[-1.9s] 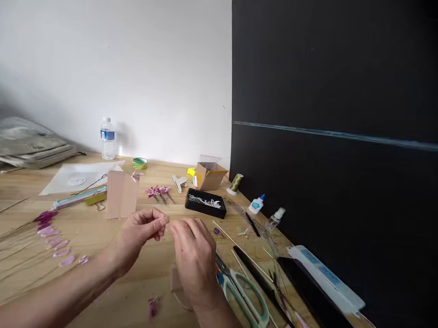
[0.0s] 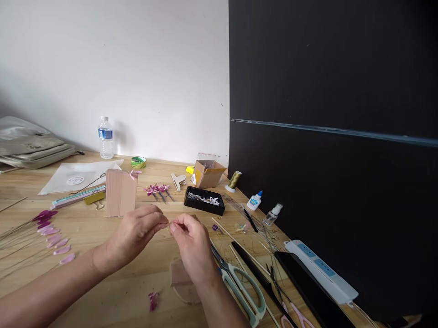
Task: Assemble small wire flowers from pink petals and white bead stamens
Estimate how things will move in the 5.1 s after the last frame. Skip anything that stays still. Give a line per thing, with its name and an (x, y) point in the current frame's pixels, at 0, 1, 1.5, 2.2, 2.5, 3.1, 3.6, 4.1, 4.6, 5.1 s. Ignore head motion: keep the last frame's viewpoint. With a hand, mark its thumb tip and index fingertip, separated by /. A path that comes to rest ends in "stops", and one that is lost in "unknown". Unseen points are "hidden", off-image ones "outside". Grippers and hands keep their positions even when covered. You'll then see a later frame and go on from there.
gold wire stamen with white bead: (168, 224) (167, 224) (166, 222) (167, 222) (165, 223) (159, 220) (160, 219) (159, 217) (160, 220) (157, 216)
left hand: (164, 221)/(167, 228) (163, 220)/(167, 226) (167, 216)/(159, 230) (164, 219)/(164, 226) (167, 214)/(160, 227) (162, 212)/(158, 221) (165, 216)/(162, 224) (153, 202)/(167, 213) (162, 211)/(161, 224) (166, 215)/(160, 225)
right hand: (173, 224)/(169, 230) (173, 222)/(170, 230) (172, 220)/(168, 228) (172, 224)/(168, 226) (169, 224)/(170, 231) (166, 223)/(167, 231) (164, 225)/(164, 232) (165, 220)/(165, 230) (161, 223)/(160, 234) (162, 221)/(159, 227)

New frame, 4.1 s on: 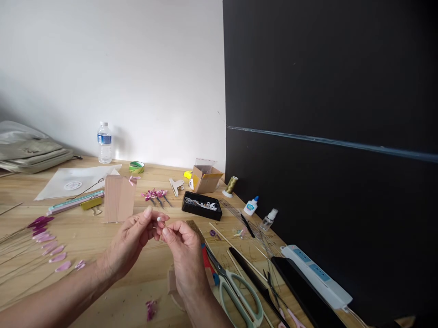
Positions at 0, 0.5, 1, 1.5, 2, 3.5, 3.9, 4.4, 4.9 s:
gold wire stamen with white bead: (160, 223) (161, 226) (158, 222) (170, 227) (172, 226) (151, 219) (151, 225) (157, 246) (157, 246)
gold wire stamen with white bead: hidden hidden hidden hidden hidden hidden hidden (172, 232) (163, 226)
left hand: (153, 208)/(166, 219) (162, 216)/(160, 229) (165, 220)/(159, 231) (169, 231)/(172, 234) (169, 232)/(170, 236) (160, 222)/(159, 222) (155, 227)/(152, 227) (156, 234)/(156, 236) (160, 224)/(160, 237)
right hand: (164, 226)/(164, 235) (160, 229)/(159, 240) (161, 227)/(158, 233) (173, 224)/(170, 229) (176, 221)/(174, 223) unknown

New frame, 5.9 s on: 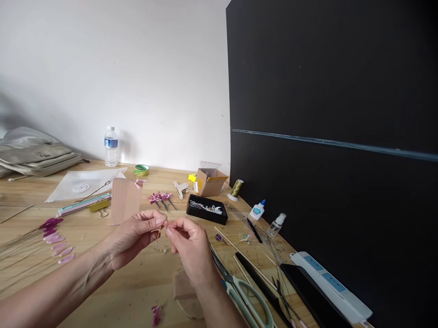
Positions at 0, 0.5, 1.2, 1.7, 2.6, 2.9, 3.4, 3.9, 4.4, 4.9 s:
gold wire stamen with white bead: (162, 228) (158, 230) (157, 230) (157, 228) (159, 226) (163, 223) (160, 226) (165, 223) (172, 233) (173, 232)
left hand: (167, 218)/(161, 226) (163, 213)/(161, 221) (162, 213)/(161, 225) (162, 212)/(158, 225) (163, 212)/(163, 224) (166, 215)/(171, 222) (165, 215)/(161, 229) (164, 215)/(164, 218) (172, 233)/(171, 239) (173, 230)/(171, 232)
right hand: (169, 228)/(167, 233) (159, 236)/(159, 240) (159, 233)/(161, 240) (155, 236)/(157, 244) (156, 232)/(158, 238) (160, 227)/(160, 233) (155, 231)/(155, 238) (165, 226)/(164, 236) (176, 230)/(173, 240) (180, 227)/(176, 236)

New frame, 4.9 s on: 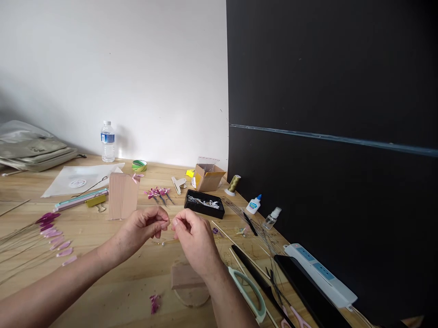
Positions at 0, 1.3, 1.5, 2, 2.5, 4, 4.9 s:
left hand: (170, 224)/(169, 225) (170, 231)/(166, 234) (170, 227)/(165, 233) (173, 220)/(166, 232) (166, 224)/(169, 233) (170, 218)/(164, 230) (169, 225)/(164, 228)
right hand: (177, 220)/(174, 229) (171, 227)/(167, 235) (174, 224)/(170, 234) (176, 221)/(173, 229) (175, 224)/(175, 231) (177, 219)/(171, 227) (175, 224)/(168, 228)

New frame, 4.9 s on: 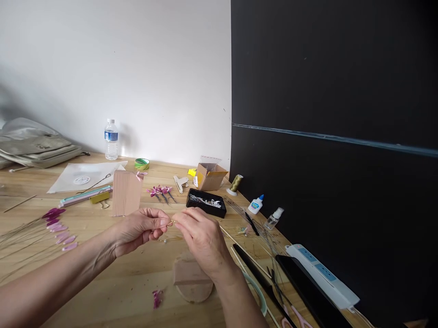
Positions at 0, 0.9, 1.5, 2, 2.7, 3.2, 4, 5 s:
right hand: (178, 221)/(171, 225) (179, 222)/(173, 221) (177, 219)/(174, 228) (178, 220)/(173, 222) (179, 224)/(178, 230) (177, 219)/(174, 228) (184, 215)/(179, 224) (181, 219)/(177, 228)

